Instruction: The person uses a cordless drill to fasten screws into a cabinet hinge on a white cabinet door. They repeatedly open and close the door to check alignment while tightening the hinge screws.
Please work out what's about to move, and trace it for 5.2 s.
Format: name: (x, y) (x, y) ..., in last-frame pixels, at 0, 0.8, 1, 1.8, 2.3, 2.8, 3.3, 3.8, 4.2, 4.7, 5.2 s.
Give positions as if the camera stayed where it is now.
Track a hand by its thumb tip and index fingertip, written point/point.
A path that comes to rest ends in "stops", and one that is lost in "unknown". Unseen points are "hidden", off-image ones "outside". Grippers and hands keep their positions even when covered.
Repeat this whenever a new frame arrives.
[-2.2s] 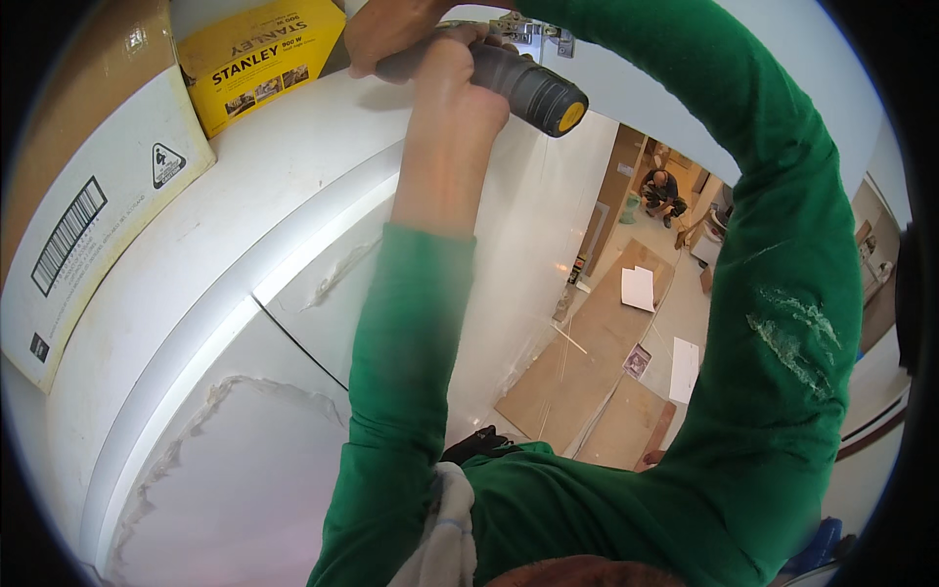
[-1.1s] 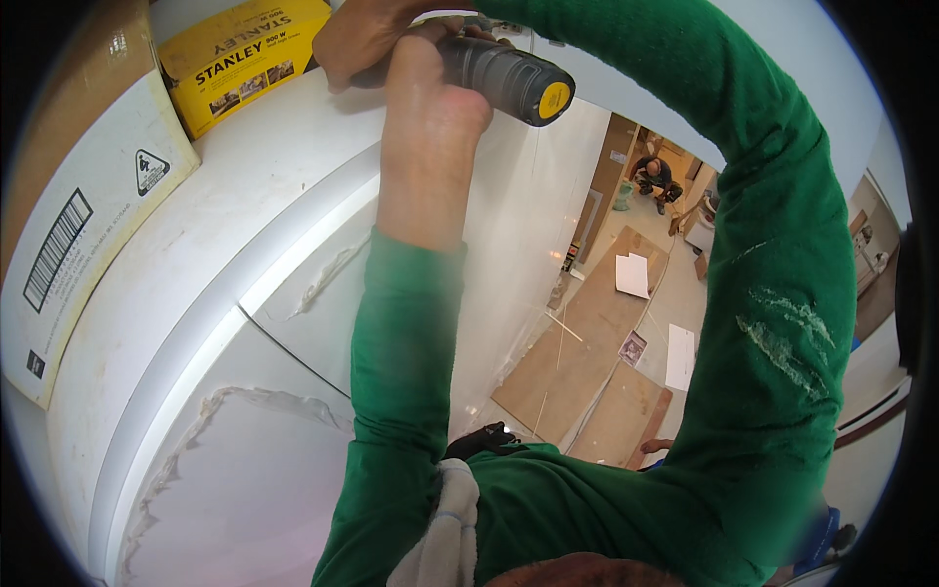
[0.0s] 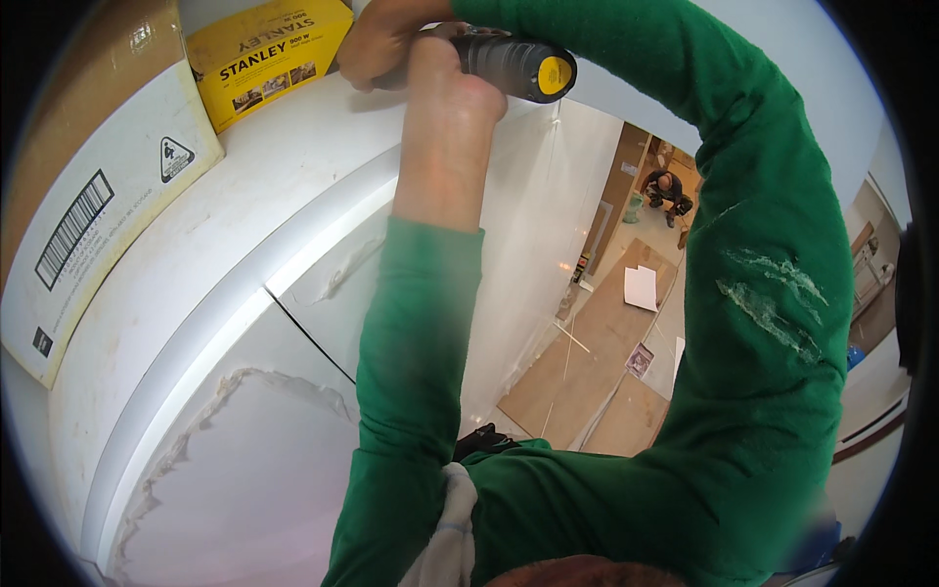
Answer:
gray and yellow cordless drill: (478, 56) (475, 53) (476, 51) (450, 64) (477, 61) (448, 73) (451, 74) (453, 71) (450, 80) (461, 75) (465, 79)
left hand: (412, 6)/(412, 5) (421, 11)/(421, 11) (450, 19)/(455, 21) (457, 14)/(457, 33) outside (434, 28)/(405, 65) (438, 34)/(411, 63) (425, 26)/(400, 56) (417, 30)/(399, 56) (433, 23)/(415, 54) (435, 26)/(422, 45)
right hand: (382, 70)/(390, 72) (393, 68)/(393, 66) (370, 65)/(372, 70) (584, 145)/(536, 124) (482, 142)/(469, 88) (454, 116)/(459, 107) (463, 113)/(475, 108) (465, 105)/(472, 88) (474, 101)/(464, 90) (449, 133)/(512, 52) (481, 90)/(541, 49)

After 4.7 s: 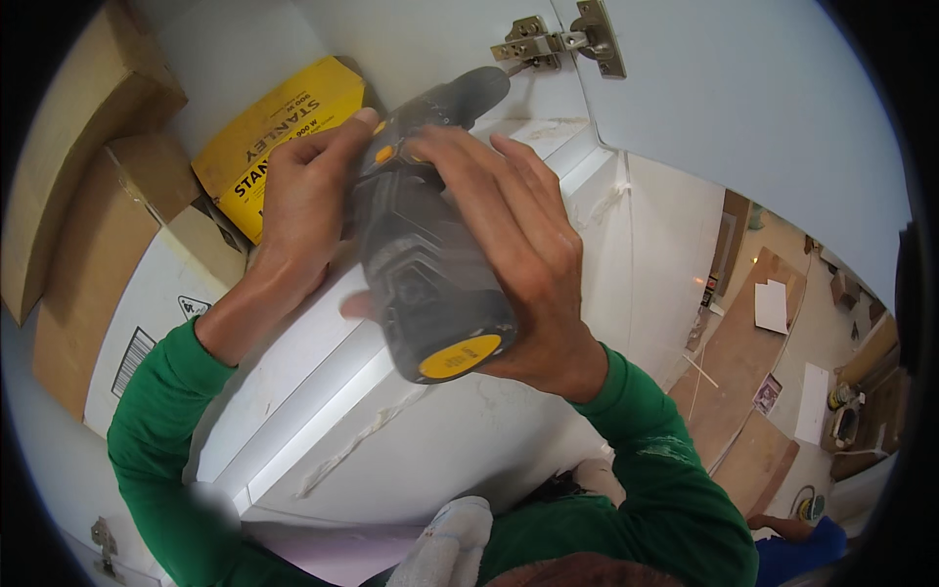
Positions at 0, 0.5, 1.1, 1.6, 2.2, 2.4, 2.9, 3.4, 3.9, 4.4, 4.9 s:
gray and yellow cordless drill: (411, 183) (401, 201) (410, 212) (396, 187) (429, 194) (418, 193) (425, 197) (448, 197) (449, 190) (341, 394) outside
left hand: (364, 112)/(381, 148) (360, 120)/(375, 139) (355, 127)/(385, 132) (368, 104)/(376, 133) (387, 126)/(402, 150) (394, 117)/(405, 152) (394, 128)/(402, 148) (404, 113)/(407, 141) (410, 121)/(415, 149) (288, 401)/(320, 314) outside/(473, 582)
right hand: (382, 304)/(434, 142) (386, 245)/(430, 146) (365, 266)/(402, 178) (368, 248)/(437, 129) (354, 262)/(436, 133) (364, 246)/(438, 126) (344, 246)/(438, 112) (377, 245)/(481, 141) (386, 238)/(466, 113) (402, 470)/(401, 388) unknown

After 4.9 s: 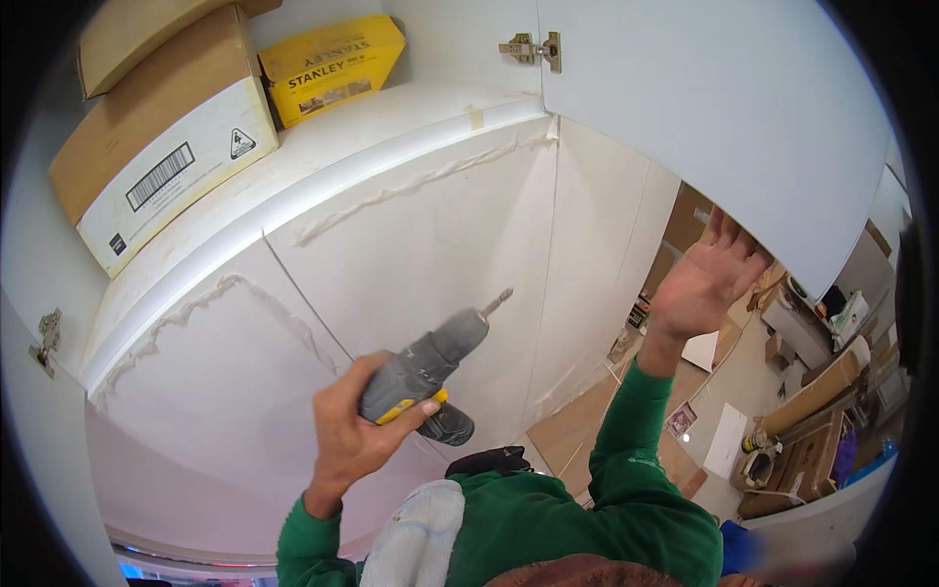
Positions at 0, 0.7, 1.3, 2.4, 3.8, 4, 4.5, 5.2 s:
gray and yellow cordless drill: (418, 376) (425, 434) (428, 440) (454, 425) (443, 301) (406, 209) (415, 81) (421, 93)
white cabinet door: (726, 95) (367, 68) (363, 75) (341, 7) (677, 63) (668, 63) (670, 60) (661, 69)
left hand: (437, 406)/(403, 363) (430, 450)/(409, 431) (437, 453)/(416, 437) (444, 437)/(447, 415) (465, 336)/(472, 311) (442, 243)/(446, 226) (444, 69)/(447, 77) (443, 73)/(443, 81)
right hand: (734, 273)/(773, 223) (345, 250)/(336, 176) (502, 119)/(551, 82) (219, 217)/(240, 172) (814, 201)/(825, 194) (811, 208)/(819, 198) (798, 211)/(784, 203) (793, 221)/(774, 216)

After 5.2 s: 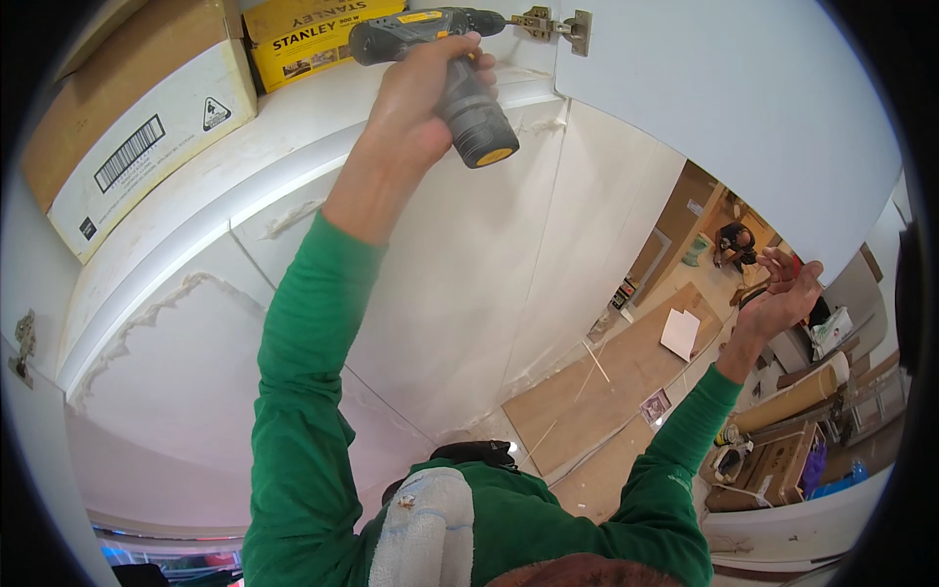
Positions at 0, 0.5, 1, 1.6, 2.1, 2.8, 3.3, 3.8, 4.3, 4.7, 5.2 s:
gray and yellow cordless drill: (446, 59) (445, 56) (450, 57) (427, 45) (417, 47) (459, 40) (464, 32) (233, 162) (167, 443) (250, 404) (306, 388)
white cabinet door: (741, 95) (744, 100) (739, 100) (734, 100) (734, 100) (734, 100) (734, 100) (761, 125) (340, 34) (346, 32) (382, 54)
left hand: (478, 39)/(473, 48) (477, 43)/(472, 49) (481, 41)/(474, 47) (441, 11)/(444, 24) (443, 5)/(449, 31) (478, 11)/(473, 41) outside/(494, 28) (288, 140)/(317, 115) (173, 424)/(165, 382) (273, 391)/(259, 359) (339, 378)/(324, 348)
right hand: (817, 265)/(797, 250) (817, 265)/(795, 260) (816, 268)/(794, 249) (785, 274)/(787, 259) (428, 157)/(479, 86) (406, 138)/(471, 62) (584, 162)/(608, 151) (659, 305)/(732, 232) (329, 222)/(328, 131) (391, 158)/(427, 79) (516, 107)/(558, 78)

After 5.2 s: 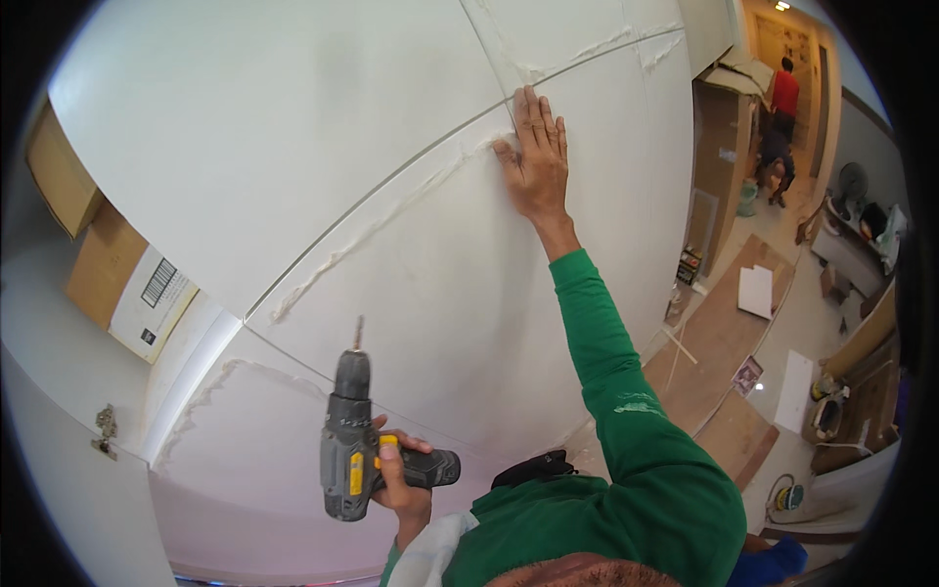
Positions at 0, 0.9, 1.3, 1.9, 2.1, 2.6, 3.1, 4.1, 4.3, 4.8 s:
gray and yellow cordless drill: (361, 455) (413, 423) (436, 383) (552, 324) (560, 328) (592, 336) (592, 329) (578, 316) (578, 322) (562, 329)
white cabinet door: (88, 506) (88, 506) (88, 506) (93, 544) (92, 532) (90, 359) (133, 376) (37, 334) hidden hidden
left hand: (386, 443)/(373, 417) (436, 420)/(419, 400) (483, 398)/(451, 373) outside outside (208, 436)/(178, 415) (226, 358)/(213, 334) (153, 150)/(107, 110) (147, 81)/(114, 47) unknown
right hand: (488, 140)/(519, 92) (499, 208)/(505, 159) (464, 442)/(451, 362) (506, 369)/(514, 338) (517, 364)/(522, 338) (546, 359)/(560, 349) (553, 358)/(562, 337) (559, 364)/(568, 343) (558, 368)/(568, 349) (545, 373)/(556, 348)

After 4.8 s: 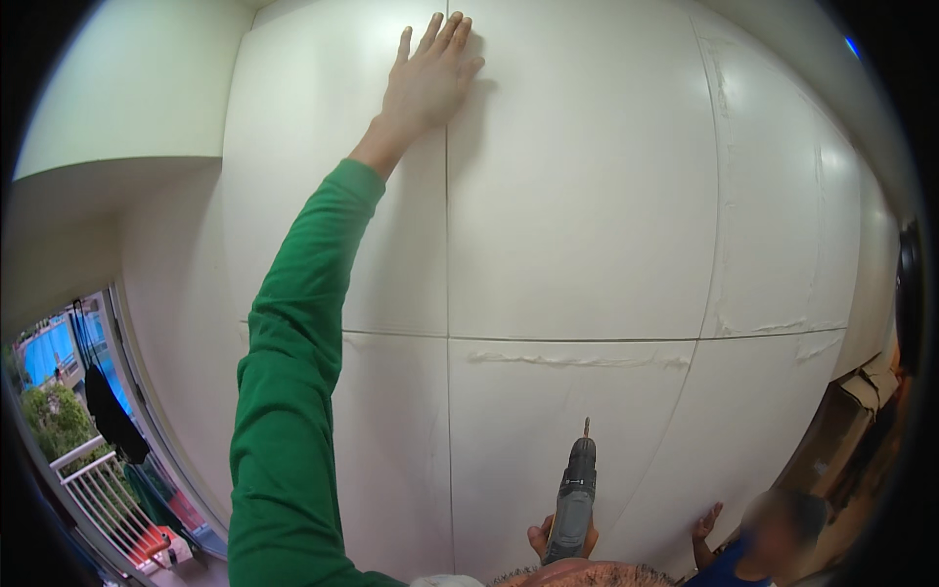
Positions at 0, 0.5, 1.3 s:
gray and yellow cordless drill: (572, 506) (559, 508) (561, 539)
left hand: (478, 63)/(470, 23) (474, 15)/outside (710, 194)/(717, 147)
right hand: (534, 526)/(557, 516) (523, 523)/(544, 513) (521, 543)/(552, 530)

